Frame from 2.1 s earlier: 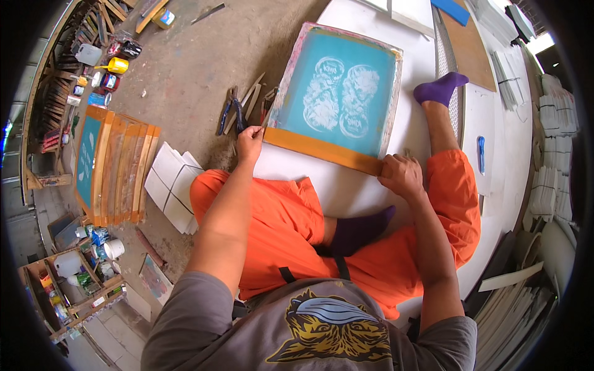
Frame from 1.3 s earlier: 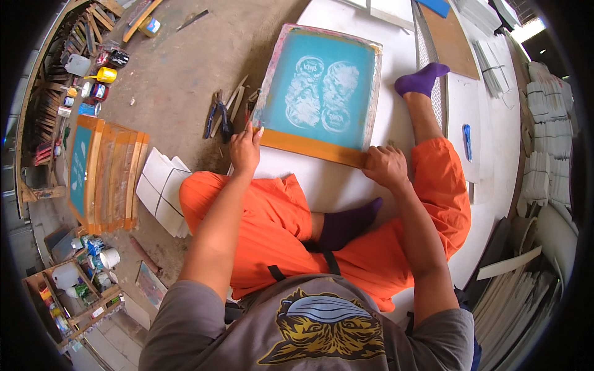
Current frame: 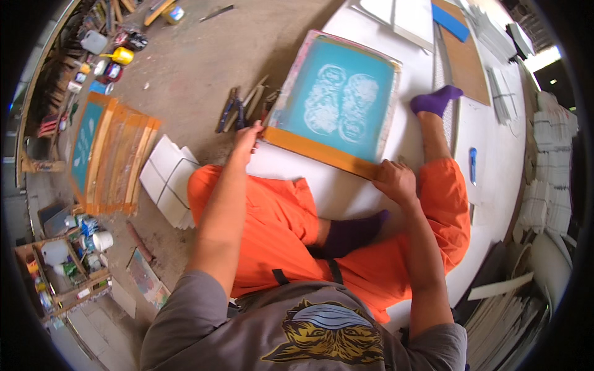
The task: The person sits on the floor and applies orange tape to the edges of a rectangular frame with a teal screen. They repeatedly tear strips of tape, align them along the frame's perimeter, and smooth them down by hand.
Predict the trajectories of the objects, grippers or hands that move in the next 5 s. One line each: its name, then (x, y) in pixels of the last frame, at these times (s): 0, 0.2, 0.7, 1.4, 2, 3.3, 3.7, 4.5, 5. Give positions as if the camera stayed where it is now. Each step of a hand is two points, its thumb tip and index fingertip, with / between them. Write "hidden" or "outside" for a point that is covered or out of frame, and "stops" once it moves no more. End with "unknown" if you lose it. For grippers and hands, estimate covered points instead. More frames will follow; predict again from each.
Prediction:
roll of orange tape: (381, 173) (383, 174) (385, 176) (406, 181) (403, 181) (403, 181) (403, 181) (395, 198) (405, 208)
red utility knife: (402, 160) (402, 160) (402, 160) (402, 160) (414, 187) (391, 180) (385, 189) (408, 159) (408, 159)
left hand: (258, 122)/(262, 131) (297, 136)/(288, 127) (364, 191)/(371, 160) (378, 205)/(384, 179) (387, 208)/(386, 181) (387, 215)/(389, 201) (389, 216)/(389, 207) (388, 223)/(393, 202) (245, 120)/(244, 126)
right hand: (377, 179)/(384, 170) (378, 182)/(384, 167) (380, 183)/(386, 170) (403, 173)/(408, 162) (411, 195)/(414, 197) (391, 190)/(394, 188) (390, 191)/(390, 194) (398, 183)/(401, 182) (374, 164)/(389, 161)

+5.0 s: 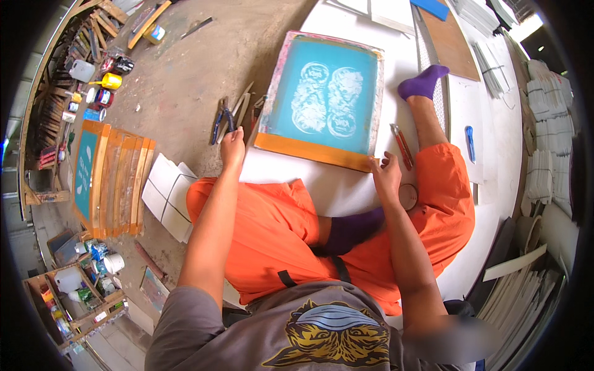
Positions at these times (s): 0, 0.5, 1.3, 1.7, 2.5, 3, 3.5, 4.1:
left hand: (240, 128)/(239, 133) (255, 128)/(260, 140) (256, 127)/(259, 141) (248, 124)/(256, 134) (313, 167)/(310, 149) (294, 156)/(289, 156) (230, 127)/(228, 137) (302, 159)/(297, 130)
right hand: (371, 157)/(387, 153) (379, 163)/(378, 167) (377, 160)/(377, 165) (383, 159)/(387, 165) (336, 162)/(370, 146) (299, 167)/(327, 144) (326, 179)/(336, 174) (343, 174)/(358, 146)

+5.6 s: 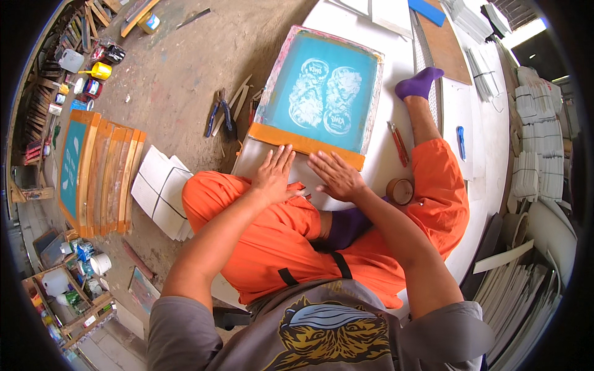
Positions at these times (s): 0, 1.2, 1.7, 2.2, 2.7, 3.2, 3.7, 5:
wooden frame with teal screen: (321, 96) (321, 96) (329, 99) (339, 82) (358, 84) (382, 85) (381, 84) (366, 88)
left hand: (301, 192)/(291, 150) (240, 119)/(246, 133) (229, 116)/(245, 135) (254, 129)/(272, 112) (314, 160)/(332, 147) (361, 148)/(370, 141) (329, 138)/(334, 156) (394, 151)/(393, 109)
right hand: (316, 188)/(311, 159) (324, 153)/(333, 128) (380, 124)/(377, 130) (364, 128)/(357, 132) (329, 189)/(377, 149) (361, 164)/(403, 141) (358, 161)/(402, 140) (367, 172)/(400, 142)

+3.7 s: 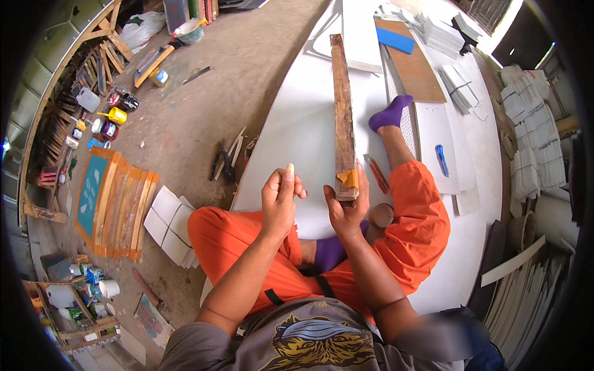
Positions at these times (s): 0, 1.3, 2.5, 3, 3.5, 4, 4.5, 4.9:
wooden frame with teal screen: (344, 121) (333, 127) (329, 123) (328, 123) (328, 122) (322, 121) (319, 121) (316, 123)
left hand: (290, 169)/(297, 183) (336, 170)/(334, 138) (365, 188)/(378, 166) (366, 187)/(383, 169) (359, 177)/(378, 169) (354, 173)/(368, 169) (350, 182)/(364, 170) (345, 193)/(360, 172)
right hand: (326, 188)/(359, 164) (335, 197)/(360, 167) (380, 189)/(386, 186) (375, 183)/(381, 177) (350, 211)/(358, 192) (348, 204)/(363, 174) (348, 216)/(360, 182) (351, 221)/(373, 190)

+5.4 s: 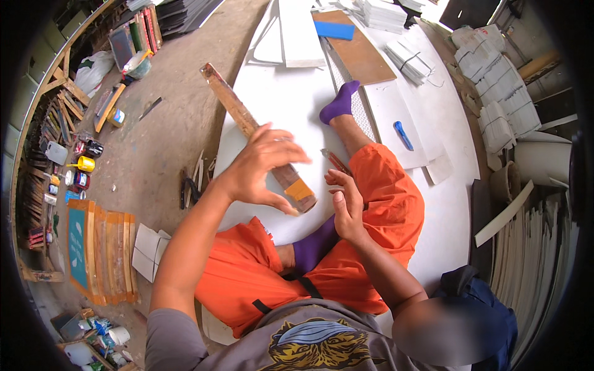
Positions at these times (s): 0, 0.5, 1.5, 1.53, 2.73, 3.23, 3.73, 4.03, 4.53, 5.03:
wooden frame with teal screen: (257, 137) (217, 184) (245, 165) (245, 165) (261, 160) (254, 162) (252, 158) (247, 158) (243, 153) (248, 152)
left hand: (294, 201)/(299, 153) (216, 204)/(196, 185) (227, 191)/(226, 194) (229, 192)/(223, 194) (242, 202)/(226, 195) (239, 203)/(224, 196) (213, 180)/(212, 184) (202, 187)/(196, 192) (202, 194)/(206, 191) (206, 191)/(199, 190)
right hand: (332, 192)/(330, 172) (249, 268)/(243, 224) (268, 224)/(271, 198) (269, 225)/(271, 199) (331, 179)/(332, 182) (319, 179)/(326, 176) (306, 197)/(316, 207) (300, 163)/(310, 172) (310, 124)/(322, 131) (319, 172)/(331, 154)

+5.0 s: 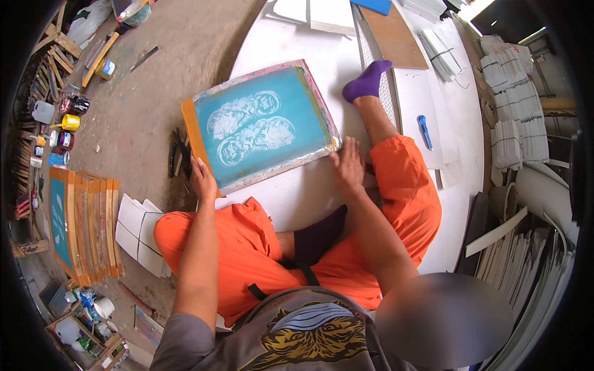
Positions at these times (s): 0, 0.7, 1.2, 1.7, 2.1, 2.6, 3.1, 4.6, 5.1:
roll of orange tape: (368, 201) (367, 202) (351, 193) (290, 212) (280, 209) (280, 205) (261, 199) (274, 200) (273, 200)
left hand: (200, 160)/(192, 156) (206, 147)/(197, 142) (227, 162)/(218, 149) (298, 240)/(277, 176) (293, 228)/(266, 174) (293, 224)/(269, 174) (278, 203)/(258, 189) (281, 207)/(275, 194) (280, 206)/(277, 194)
right hand: (332, 154)/(348, 137) (372, 197)/(374, 196) (362, 181)/(354, 174) (314, 197)/(305, 178) (303, 217)/(305, 201) (302, 212)/(307, 203) (292, 213)/(293, 206) (303, 206)/(298, 214) (299, 203)/(296, 210)

